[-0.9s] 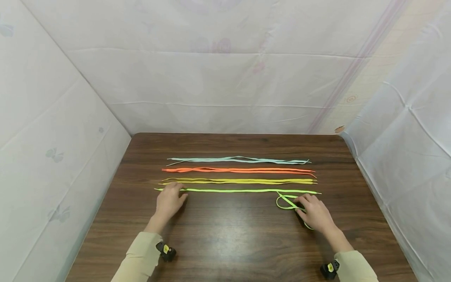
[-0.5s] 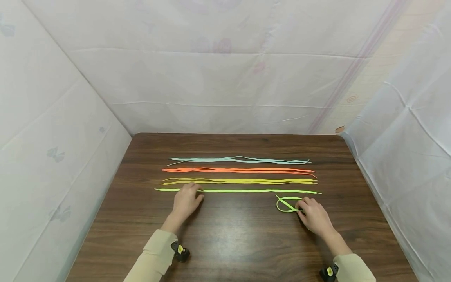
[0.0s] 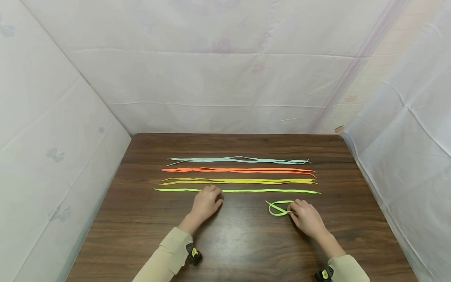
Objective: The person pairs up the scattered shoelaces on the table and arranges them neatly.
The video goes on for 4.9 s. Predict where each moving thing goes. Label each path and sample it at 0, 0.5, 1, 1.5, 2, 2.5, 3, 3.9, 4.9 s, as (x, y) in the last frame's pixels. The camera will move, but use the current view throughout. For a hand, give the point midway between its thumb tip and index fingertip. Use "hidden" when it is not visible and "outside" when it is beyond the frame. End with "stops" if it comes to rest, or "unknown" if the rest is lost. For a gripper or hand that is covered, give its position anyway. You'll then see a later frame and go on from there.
neon green shoelace: (282, 210) (267, 214) (257, 215) (259, 215) (261, 213) (256, 217) (253, 214) (244, 207) (239, 200)
left hand: (216, 199) (227, 204) (234, 209) (237, 210) (233, 210) (223, 208) (209, 209) (182, 204) (165, 200)
right hand: (284, 214) (268, 216) (257, 216) (260, 215) (266, 212) (271, 211) (276, 210) (283, 204) (289, 201)

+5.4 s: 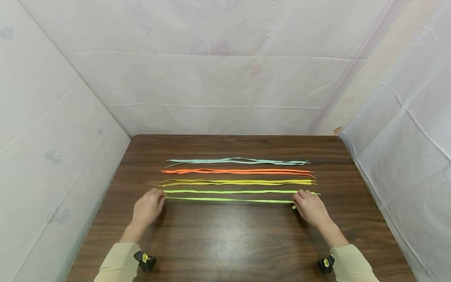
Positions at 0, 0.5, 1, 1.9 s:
left hand: (158, 200) (149, 199) (140, 199) (147, 195)
right hand: (290, 203) (294, 204) (302, 202) (310, 195)

